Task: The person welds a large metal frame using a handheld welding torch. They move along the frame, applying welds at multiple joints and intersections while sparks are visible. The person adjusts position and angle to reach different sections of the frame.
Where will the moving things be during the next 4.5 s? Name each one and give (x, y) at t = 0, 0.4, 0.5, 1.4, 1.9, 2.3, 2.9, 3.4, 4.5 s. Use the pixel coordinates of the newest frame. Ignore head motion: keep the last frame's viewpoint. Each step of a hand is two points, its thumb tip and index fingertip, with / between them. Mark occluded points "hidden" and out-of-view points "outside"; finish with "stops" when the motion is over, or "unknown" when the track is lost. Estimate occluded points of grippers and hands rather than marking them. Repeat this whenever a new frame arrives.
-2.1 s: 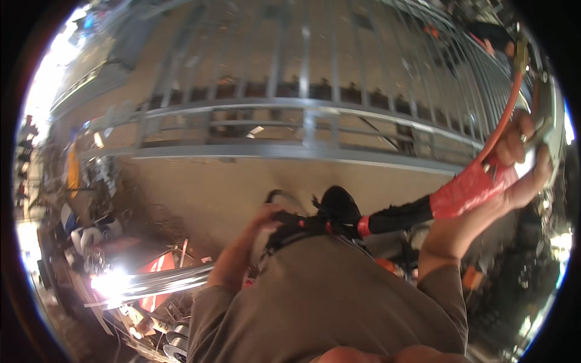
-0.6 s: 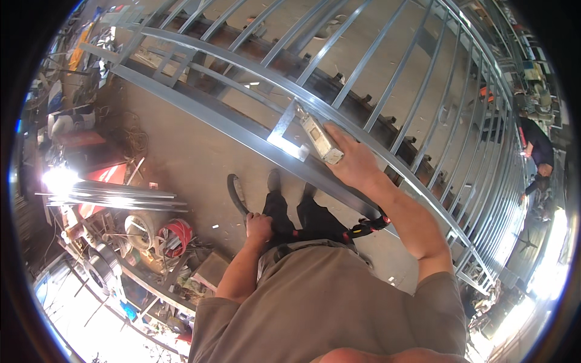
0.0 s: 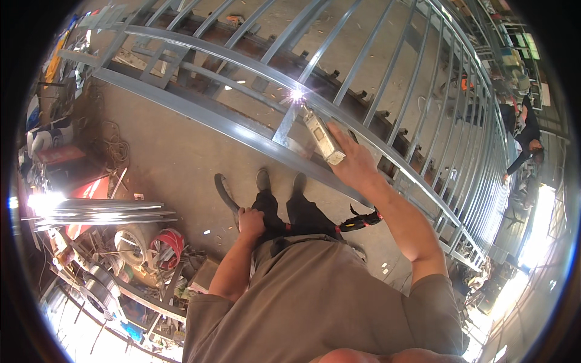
handheld welding torch: (323, 138) (323, 138) (324, 138) (338, 158) (343, 156) (341, 158) (345, 159) (348, 175) (334, 134)
black torch cable with red tape: (356, 222) (355, 223) (356, 223) (359, 234) (360, 236) (359, 237) (360, 238) (363, 237) (373, 219)
right hand: (329, 155)/(330, 124) (329, 154)/(330, 123) (330, 152)/(330, 122) (343, 176)/(344, 143) (349, 179)/(351, 146) (348, 176)/(350, 147) (349, 179)/(354, 147) (347, 194)/(352, 161) (336, 144)/(322, 140)

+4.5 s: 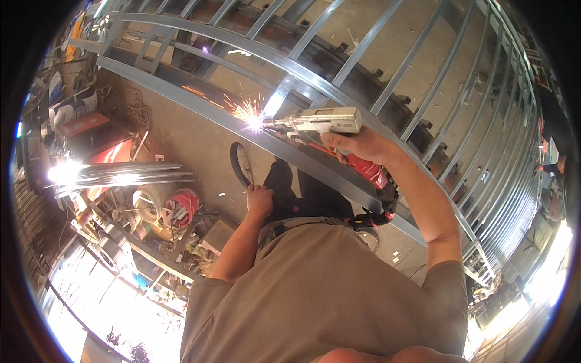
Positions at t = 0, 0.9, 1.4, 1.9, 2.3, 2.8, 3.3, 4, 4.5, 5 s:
handheld welding torch: (325, 123) (327, 127) (354, 145) (356, 144) (357, 145) (359, 146) (361, 143) (541, 103) hidden outside
black torch cable with red tape: (370, 220) (372, 220) (380, 227) (381, 227) (383, 228) (383, 227) (362, 224) (334, 195) (257, 101) (251, 27)
left hand: (268, 200)/(270, 197) (270, 198)/(272, 195) (283, 199)/(286, 194) (284, 199)/(287, 195) (285, 201)/(288, 195) (286, 200)/(290, 194) (275, 192)/(274, 184) (229, 173)/(226, 168) (188, 182)/(183, 184) (191, 168)/(189, 169)
right hand: (321, 136)/(313, 128) (324, 147)/(317, 136) (357, 162)/(350, 153) (359, 162)/(351, 151) (358, 164)/(348, 150) (360, 166)/(351, 153) (361, 166)/(351, 160) (543, 120)/(505, 91) unknown

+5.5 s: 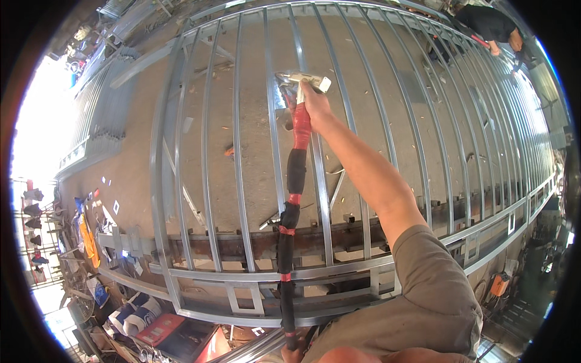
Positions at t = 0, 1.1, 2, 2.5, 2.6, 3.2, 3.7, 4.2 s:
handheld welding torch: (305, 83) (301, 82) (313, 111) (310, 113) (310, 113) (309, 115) (314, 115) (274, 83)
black torch cable with red tape: (290, 221) (290, 218) (303, 246) (310, 247) (312, 246) (310, 249) (315, 253) (320, 229)
left hand: (305, 335)/(301, 336) (308, 333)/(304, 334) (308, 346)/(304, 347) (307, 348)/(304, 349) (307, 348)/(304, 349) (307, 350)/(303, 351) (305, 350)/(301, 351) (301, 341)/(298, 336)
right hand: (303, 81)/(299, 89) (292, 80)/(290, 89) (308, 113)/(303, 125) (305, 117)/(301, 127) (305, 117)/(300, 126) (303, 120)/(296, 127) (308, 121)/(305, 127) (279, 107)/(287, 85)

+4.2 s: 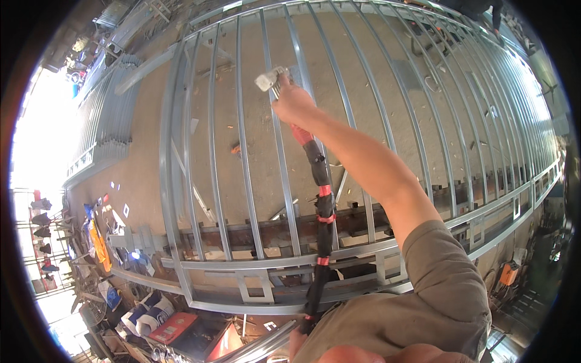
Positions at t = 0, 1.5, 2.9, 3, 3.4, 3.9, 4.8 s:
handheld welding torch: (274, 80) (273, 87) (270, 127) (265, 133) (278, 121) stops
black torch cable with red tape: (325, 216) (328, 213) (333, 241) (336, 240) (340, 241) (340, 240) (336, 243)
right hand: (280, 102)/(286, 82) (279, 103)/(286, 82) (275, 142)/(283, 113) (272, 148)/(278, 120) (283, 141)/(289, 116) (287, 134)/(295, 112) (285, 134)/(292, 116)

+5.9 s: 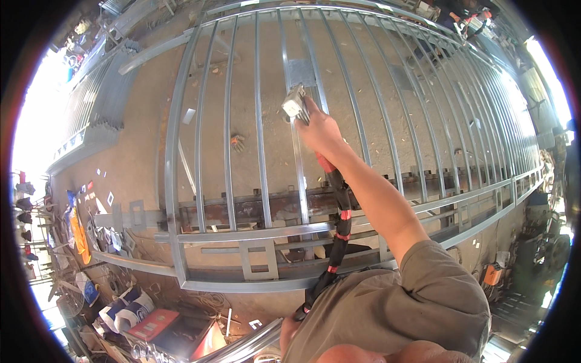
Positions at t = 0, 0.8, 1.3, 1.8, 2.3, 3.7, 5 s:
handheld welding torch: (295, 103) (470, 156) (492, 149) (497, 154) (489, 133) (414, 75) (425, 85)
black torch cable with red tape: (343, 229) (410, 253) (444, 236) (446, 236) (441, 234) (424, 168) (425, 186)
left hand: (307, 315)/(302, 315) (320, 308)/(312, 306) (357, 299)/(348, 298) (363, 296)/(354, 295) (364, 295)/(354, 294) (400, 278)/(393, 285) (384, 300)/(375, 298)
right hand: (297, 120)/(309, 98) (460, 164)/(457, 160) (491, 159)/(484, 154) (496, 163)/(488, 158) (490, 146)/(482, 141) (414, 75)/(408, 80) (426, 87)/(419, 91)

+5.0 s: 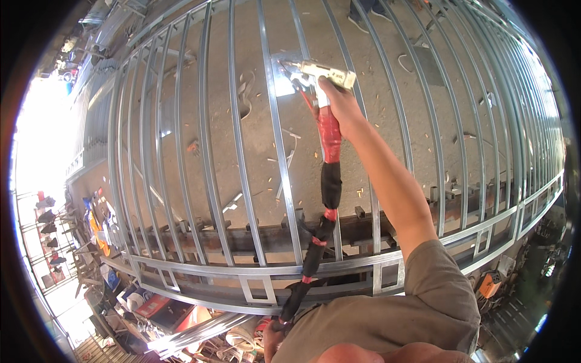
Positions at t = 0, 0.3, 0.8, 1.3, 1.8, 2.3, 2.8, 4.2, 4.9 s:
handheld welding torch: (323, 75) (326, 102) (321, 103) (321, 104) (322, 107) (320, 69) (283, 75) (275, 74) (267, 98)
black torch cable with red tape: (322, 234) (337, 250) (335, 250) (335, 251) (337, 252) (339, 238) (338, 231) (324, 234) (326, 256)
left hand: (285, 327)/(280, 321) (280, 328)/(276, 324) (280, 329)/(278, 322) (282, 329)/(280, 321) (282, 327)/(278, 321) (280, 321)/(274, 319) (290, 314)/(284, 306) (282, 314)/(277, 307) (274, 318)/(271, 314)
right hand: (319, 81)/(314, 89) (324, 108)/(319, 118) (316, 110)/(314, 121) (316, 112)/(312, 121) (317, 114)/(314, 125) (314, 94)/(314, 93) (294, 95)/(299, 69) (284, 91)/(292, 63) (281, 119)/(283, 90)

